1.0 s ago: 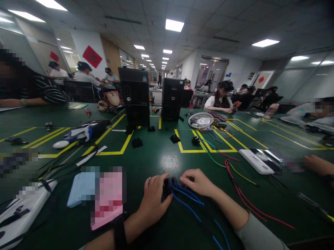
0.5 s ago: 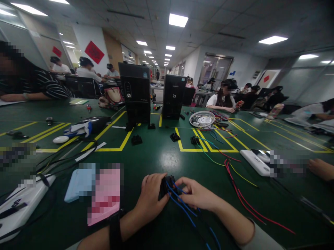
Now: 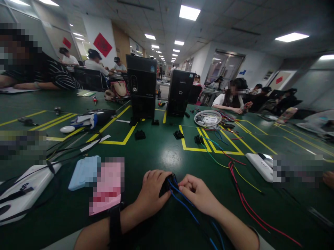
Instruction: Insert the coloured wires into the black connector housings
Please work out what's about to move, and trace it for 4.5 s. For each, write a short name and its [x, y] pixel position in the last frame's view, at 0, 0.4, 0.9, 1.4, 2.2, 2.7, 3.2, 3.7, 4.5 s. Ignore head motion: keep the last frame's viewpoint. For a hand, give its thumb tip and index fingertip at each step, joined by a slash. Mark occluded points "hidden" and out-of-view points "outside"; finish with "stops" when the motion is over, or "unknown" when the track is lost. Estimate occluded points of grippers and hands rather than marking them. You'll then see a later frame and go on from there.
blue wire: [196, 204] [197, 201] [197, 202] [196, 201] [197, 203] [197, 194] [196, 196] [193, 198] [193, 198]
left hand: [168, 190]/[172, 175] [168, 190]/[170, 176] [168, 190]/[170, 177] [168, 191]/[170, 177] [168, 190]/[170, 176] [168, 189]/[170, 175] [165, 190]/[171, 175] stops
right hand: [179, 187]/[180, 188] [181, 184]/[183, 189] [180, 190]/[183, 195] [179, 189]/[182, 195] [179, 191]/[182, 204] [181, 185]/[179, 188] [179, 192]/[176, 196] [179, 194]/[176, 198] [181, 193]/[175, 192]

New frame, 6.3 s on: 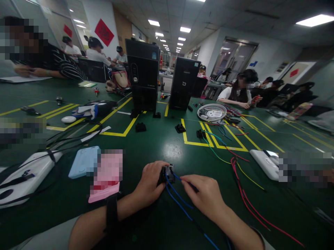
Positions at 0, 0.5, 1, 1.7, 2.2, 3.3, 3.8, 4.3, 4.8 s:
right hand: [184, 182]/[179, 181] [182, 185]/[178, 180] [181, 187]/[174, 182] [181, 185]/[175, 182] [181, 186]/[175, 183] [181, 187]/[174, 185] [180, 189]/[174, 189] [182, 186]/[176, 186] [183, 187]/[178, 186]

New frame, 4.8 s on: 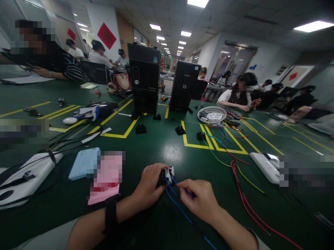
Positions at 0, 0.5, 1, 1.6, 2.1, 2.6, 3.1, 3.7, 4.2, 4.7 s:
blue wire: [193, 195] [193, 194] [193, 196] [192, 203] [192, 206] [192, 207] [191, 208] stops
right hand: [182, 189]/[177, 189] [182, 187]/[177, 184] [180, 187]/[183, 197] [177, 188]/[186, 202] [176, 190]/[184, 204] [176, 190]/[183, 204] [175, 190]/[183, 205] [176, 193]/[183, 208] [176, 193]/[186, 204] [175, 193]/[183, 203]

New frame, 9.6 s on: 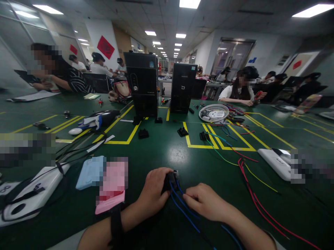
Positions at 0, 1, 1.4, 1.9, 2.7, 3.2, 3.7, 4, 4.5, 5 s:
blue wire: [199, 208] [199, 210] [200, 209] [200, 209] [200, 199] [198, 209] [200, 193] [198, 199] [198, 198] [199, 193]
right hand: [183, 195]/[196, 205] [185, 197]/[197, 207] [184, 195]/[194, 207] [185, 195]/[194, 205] [187, 187]/[193, 197] [183, 197]/[190, 205] [188, 187]/[183, 185] [183, 194]/[179, 192] [186, 195]/[180, 194] [187, 190]/[181, 187]

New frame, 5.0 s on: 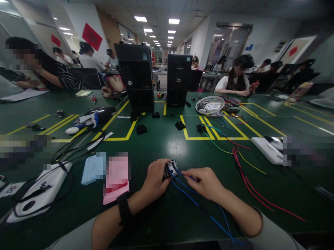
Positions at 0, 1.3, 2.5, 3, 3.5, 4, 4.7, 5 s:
blue wire: [197, 181] [199, 180] [198, 188] [200, 184] [200, 185] [201, 187] [200, 190] [200, 192]
right hand: [187, 179]/[181, 177] [187, 174]/[183, 173] [183, 181]/[181, 180] [187, 175]/[184, 175] [186, 179]/[184, 179] [187, 179]/[184, 180] [186, 177]/[187, 186] [185, 179]/[188, 187]

